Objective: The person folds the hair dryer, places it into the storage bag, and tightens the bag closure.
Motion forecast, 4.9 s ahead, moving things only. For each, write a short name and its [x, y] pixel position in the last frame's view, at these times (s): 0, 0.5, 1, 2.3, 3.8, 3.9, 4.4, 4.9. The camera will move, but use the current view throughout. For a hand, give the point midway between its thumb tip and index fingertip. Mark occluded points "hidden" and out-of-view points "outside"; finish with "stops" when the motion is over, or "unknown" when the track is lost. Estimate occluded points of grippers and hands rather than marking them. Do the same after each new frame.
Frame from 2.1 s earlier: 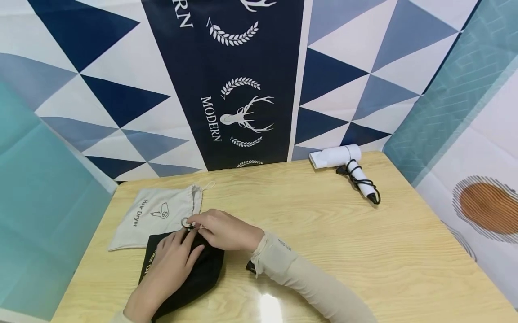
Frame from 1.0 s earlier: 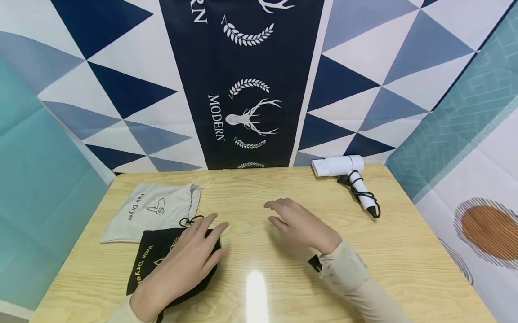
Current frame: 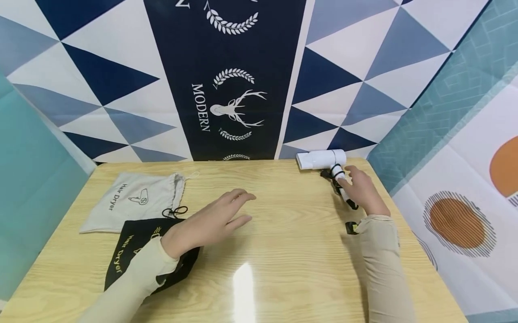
white folding hair dryer: [331, 165] [332, 165] [332, 164] [299, 169] [259, 177] [255, 180] [245, 187] [236, 187]
left hand: [263, 207] [282, 193] [303, 167] [299, 165] [257, 166] [255, 168] [244, 178] [236, 177]
right hand: [350, 173] [349, 181] [347, 185] [323, 187] [290, 190] [288, 192] [288, 192] [282, 197]

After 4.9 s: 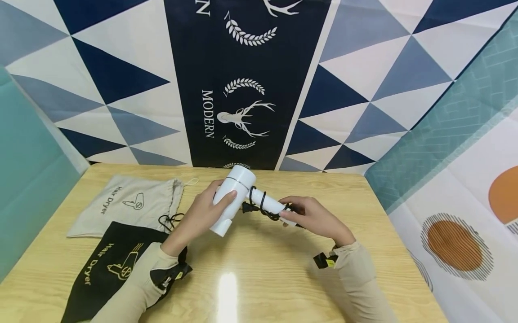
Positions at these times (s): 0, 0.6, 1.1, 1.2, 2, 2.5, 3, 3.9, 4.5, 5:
white folding hair dryer: [244, 197] [240, 206] [241, 205] [241, 205] [243, 204] [243, 203] [245, 202] [248, 204] stops
left hand: [242, 187] [246, 195] [246, 193] [246, 192] [245, 190] [244, 188] [245, 187] [248, 187] [252, 191] [251, 191]
right hand: [286, 209] [275, 220] [273, 219] [273, 218] [274, 215] [273, 213] [275, 210] [274, 205] [279, 196] [282, 201]

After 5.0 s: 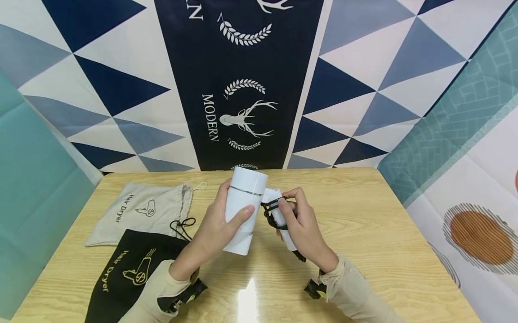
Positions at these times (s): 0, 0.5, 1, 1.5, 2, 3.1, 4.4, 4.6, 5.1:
white folding hair dryer: [254, 208] [251, 215] [254, 216] [253, 216] [255, 217] [257, 224] [235, 207] [220, 199] [234, 205]
left hand: [255, 192] [252, 192] [255, 194] [254, 195] [254, 196] [259, 204] [234, 182] [217, 174] [234, 180]
right hand: [288, 200] [286, 204] [287, 204] [288, 204] [289, 205] [290, 204] [270, 206] [258, 222] [263, 222]

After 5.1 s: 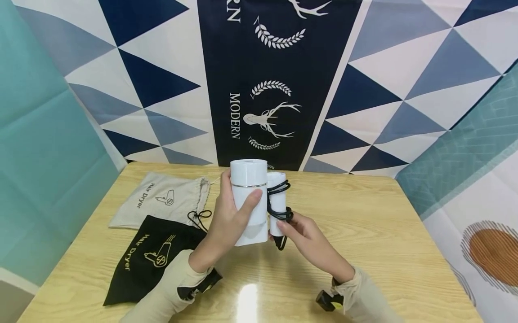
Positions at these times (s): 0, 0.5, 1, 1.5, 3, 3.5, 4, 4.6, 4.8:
white folding hair dryer: [257, 202] [266, 205] [272, 210] [268, 216] [264, 230] [268, 231] [265, 232] [264, 226] [260, 222]
light gray drawstring bag: [161, 199] [161, 199] [161, 199] [161, 199] [161, 198] [163, 197] [165, 196] [178, 193] [180, 194]
left hand: [260, 178] [260, 191] [262, 202] [246, 210] [199, 203] [198, 198] [196, 190] [199, 188] [201, 190]
right hand: [283, 221] [296, 217] [307, 221] [302, 224] [299, 232] [301, 233] [296, 232] [295, 225] [291, 221]

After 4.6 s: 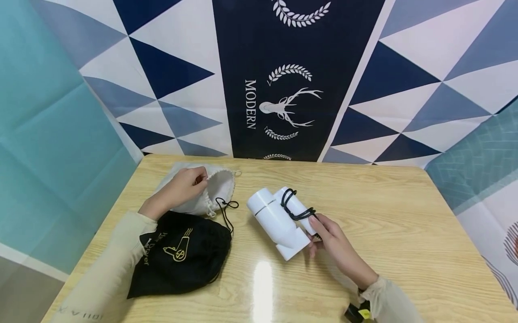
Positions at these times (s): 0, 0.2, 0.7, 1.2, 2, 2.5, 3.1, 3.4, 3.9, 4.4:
white folding hair dryer: [282, 222] [277, 217] [255, 213] [247, 213] [246, 220] [245, 219] [244, 214] [247, 210] [249, 211] hidden
light gray drawstring bag: [193, 188] [195, 188] [196, 187] [199, 189] [211, 192] [213, 191] [209, 190] [214, 184] [216, 186] [228, 186]
left hand: [215, 182] [216, 184] [219, 187] [226, 190] [241, 196] [245, 199] [248, 201] [250, 203] [253, 207] [259, 216]
right hand: [315, 221] [311, 217] [288, 211] [275, 210] [266, 213] [261, 207] [259, 201] [258, 198] [252, 199] [257, 189]

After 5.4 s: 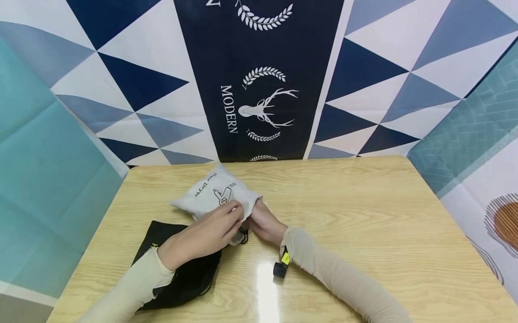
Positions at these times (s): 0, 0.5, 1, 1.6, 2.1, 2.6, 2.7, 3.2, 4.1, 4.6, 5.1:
light gray drawstring bag: [218, 198] [222, 200] [225, 199] [228, 198] [230, 198] [229, 197] [229, 197] [232, 202] [234, 198] stops
black drawstring bag: [176, 265] [176, 265] [176, 265] [176, 265] [176, 265] [176, 265] [176, 265] [173, 264] [172, 262] [179, 253] [179, 253]
left hand: [251, 222] [253, 240] [264, 246] [264, 238] [259, 237] [259, 243] [262, 245] [262, 266] [261, 270] [262, 239] [261, 241]
right hand: [242, 195] [264, 208] [282, 193] [278, 207] [281, 208] [281, 205] [281, 205] [287, 203] [285, 188] stops

